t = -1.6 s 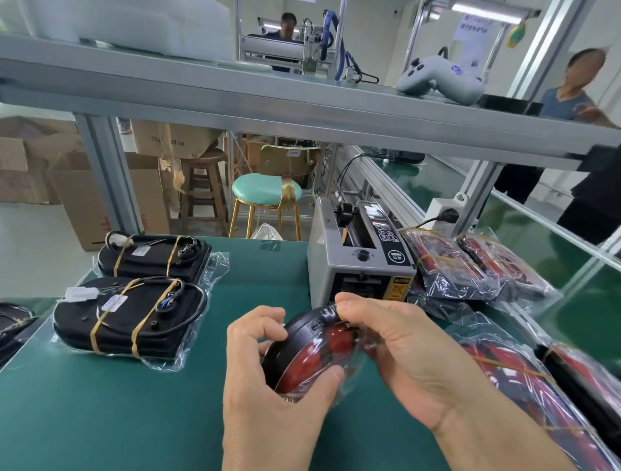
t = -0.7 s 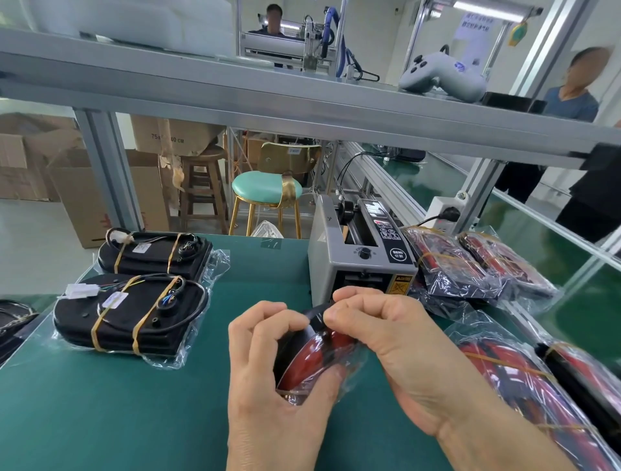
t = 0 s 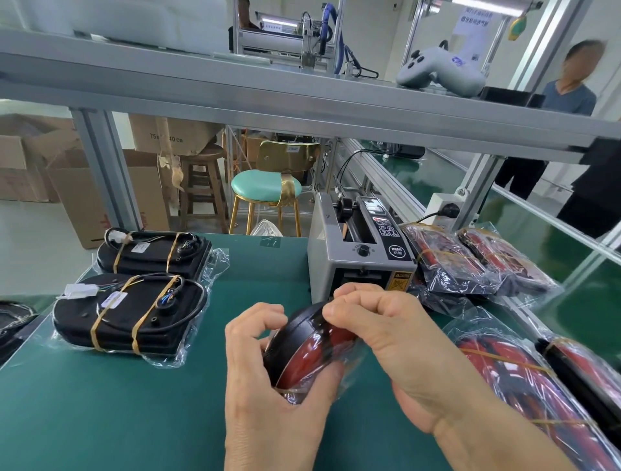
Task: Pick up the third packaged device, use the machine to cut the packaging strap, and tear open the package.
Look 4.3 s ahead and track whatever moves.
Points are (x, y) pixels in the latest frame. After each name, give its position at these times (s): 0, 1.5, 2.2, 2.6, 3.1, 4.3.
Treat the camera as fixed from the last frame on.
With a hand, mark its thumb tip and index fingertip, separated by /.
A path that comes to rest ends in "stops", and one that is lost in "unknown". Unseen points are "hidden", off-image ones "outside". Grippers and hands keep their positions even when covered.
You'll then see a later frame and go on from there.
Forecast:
red and black device in plastic wrap with rubber bands: (309, 350) (315, 349) (330, 370) (320, 372) (318, 378) (326, 364)
left hand: (364, 380)/(305, 319) (344, 373)/(323, 316) (292, 375)/(286, 315) (308, 392)/(300, 391) (306, 407)/(301, 344) (324, 390)/(309, 345)
right hand: (319, 313)/(320, 339) (336, 301)/(333, 302) (345, 399)/(333, 335) (327, 399)/(319, 339) (328, 358)/(324, 326) (384, 287)/(390, 307)

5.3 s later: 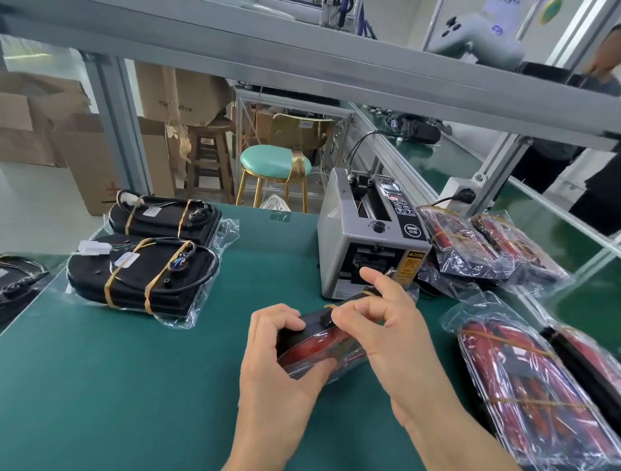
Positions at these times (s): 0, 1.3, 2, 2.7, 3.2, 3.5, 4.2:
red and black device in plastic wrap with rubber bands: (328, 345) (332, 344) (325, 341) (336, 340) (330, 342) (326, 339) (308, 343)
left hand: (331, 368)/(312, 331) (327, 370)/(331, 337) (311, 369)/(315, 322) (364, 356)/(383, 310) (342, 359)/(385, 333) (344, 350)/(381, 327) (334, 333)/(352, 325)
right hand: (328, 315)/(322, 320) (350, 307)/(355, 289) (369, 310)/(381, 263) (394, 308)/(392, 314) (393, 322)/(385, 287) (391, 314)/(391, 319) (380, 259)/(381, 261)

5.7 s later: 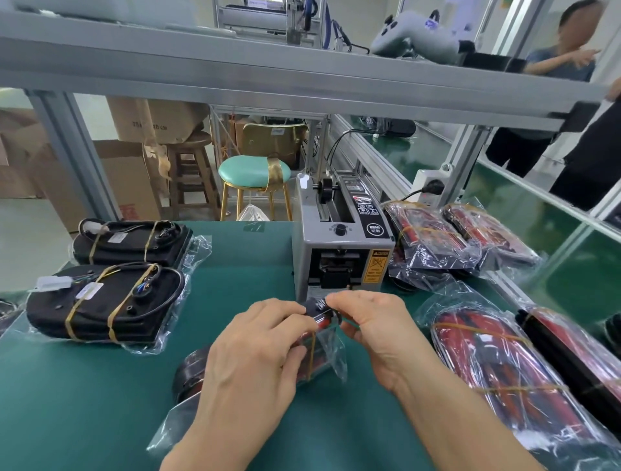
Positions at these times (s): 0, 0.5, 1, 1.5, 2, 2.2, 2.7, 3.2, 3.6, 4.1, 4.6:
red and black device in plastic wrap with rubber bands: (264, 361) (264, 361) (265, 360) (265, 364) (267, 361) (268, 361) (264, 357) (306, 331) (289, 335) (284, 331) (283, 327)
left hand: (295, 351)/(313, 332) (300, 371)/(310, 329) (305, 374)/(315, 330) (304, 376)/(326, 327) (302, 372)/(327, 331) (300, 373)/(319, 336) (315, 370)/(324, 316) (287, 335)/(270, 272) (299, 340)/(283, 301) (307, 339)/(289, 308) (287, 352)/(278, 303)
right hand: (321, 296)/(324, 308) (325, 308)/(326, 321) (320, 307)/(321, 318) (323, 313)/(324, 320) (345, 300)/(347, 293) (311, 309)/(314, 307) (335, 309)/(327, 311) (312, 350)/(314, 274) (310, 299)/(314, 309) (311, 298)/(314, 312) (309, 326)/(302, 322)

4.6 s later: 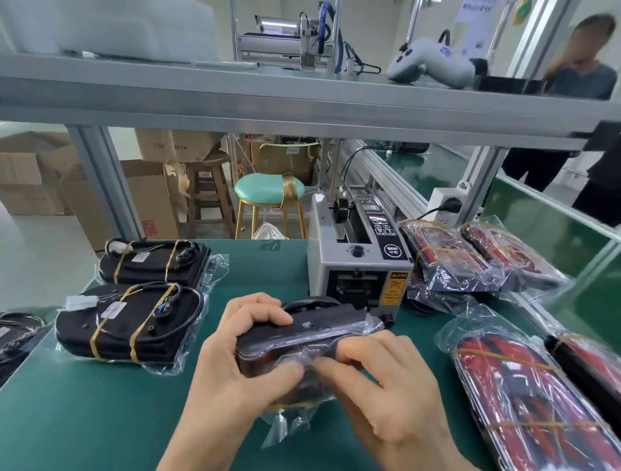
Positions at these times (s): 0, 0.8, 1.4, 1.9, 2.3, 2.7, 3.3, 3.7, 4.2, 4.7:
red and black device in plastic wrap with rubber bands: (303, 354) (263, 348) (263, 352) (287, 342) (285, 351) (289, 351) stops
left hand: (309, 383)/(299, 330) (286, 359)/(253, 319) (284, 362)/(262, 327) (307, 361)/(289, 336) (311, 364)/(282, 340) (312, 362)/(285, 340) (314, 357)/(288, 339) (314, 363)/(292, 340) (322, 352)/(310, 326) (317, 361)/(284, 325)
right hand: (329, 353)/(322, 349) (365, 286)/(368, 290) (359, 288)/(371, 295) (312, 303)/(302, 301) (301, 329)/(297, 337) (303, 333)/(302, 338) (302, 333)/(297, 335) (302, 333)/(299, 337) (302, 333)/(300, 345) (304, 331)/(303, 340)

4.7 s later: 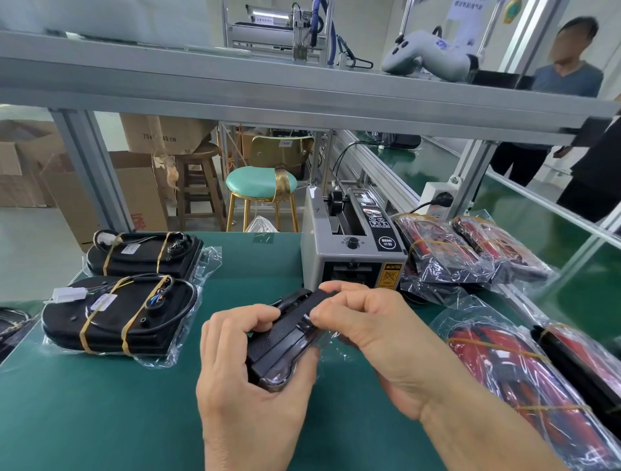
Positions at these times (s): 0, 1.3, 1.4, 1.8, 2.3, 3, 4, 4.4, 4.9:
red and black device in plastic wrap with rubber bands: (289, 338) (296, 341) (294, 343) (296, 338) (320, 352) (317, 361) (303, 360) (301, 357) (290, 370)
left hand: (315, 349)/(283, 313) (322, 340)/(314, 326) (321, 340)/(308, 324) (318, 341)/(302, 305) (263, 355)/(261, 314) (275, 366)/(253, 327) (290, 400)/(266, 337) (288, 392)/(264, 334) (314, 396)/(271, 359)
right hand: (303, 320)/(302, 328) (304, 311)/(311, 293) (294, 323)/(305, 302) (311, 305)/(312, 290) (328, 374)/(320, 306) (327, 384)/(313, 319) (354, 273)/(360, 275) (358, 277)/(371, 288) (293, 347)/(291, 363)

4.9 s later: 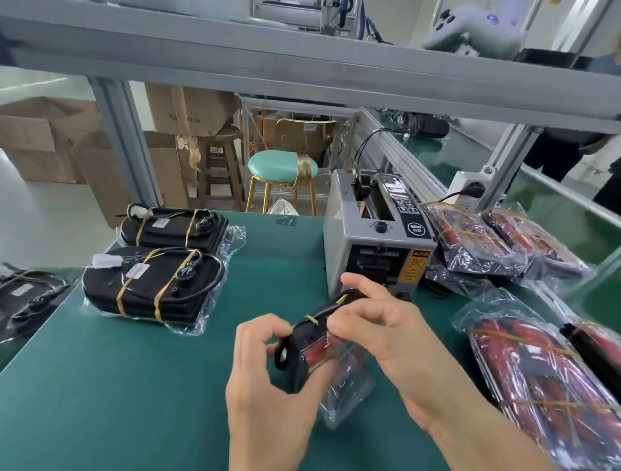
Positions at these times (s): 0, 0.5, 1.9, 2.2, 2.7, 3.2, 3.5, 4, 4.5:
red and black device in plastic wrap with rubber bands: (320, 344) (313, 352) (314, 353) (316, 353) (316, 357) (321, 353) (331, 346) (350, 344) (340, 347)
left hand: (342, 370)/(301, 331) (342, 367)/(298, 342) (341, 364)/(298, 344) (342, 360)/(313, 341) (333, 359)/(313, 356) (339, 360)/(299, 368) (325, 368)/(301, 332) (376, 367)/(375, 323) (356, 370)/(344, 338)
right hand: (323, 322)/(321, 337) (310, 335)/(311, 347) (306, 338)/(305, 346) (306, 338)/(307, 351) (310, 348)/(313, 361) (319, 330)/(326, 322) (344, 313)/(346, 289) (376, 345)/(375, 307) (388, 267)/(389, 267)

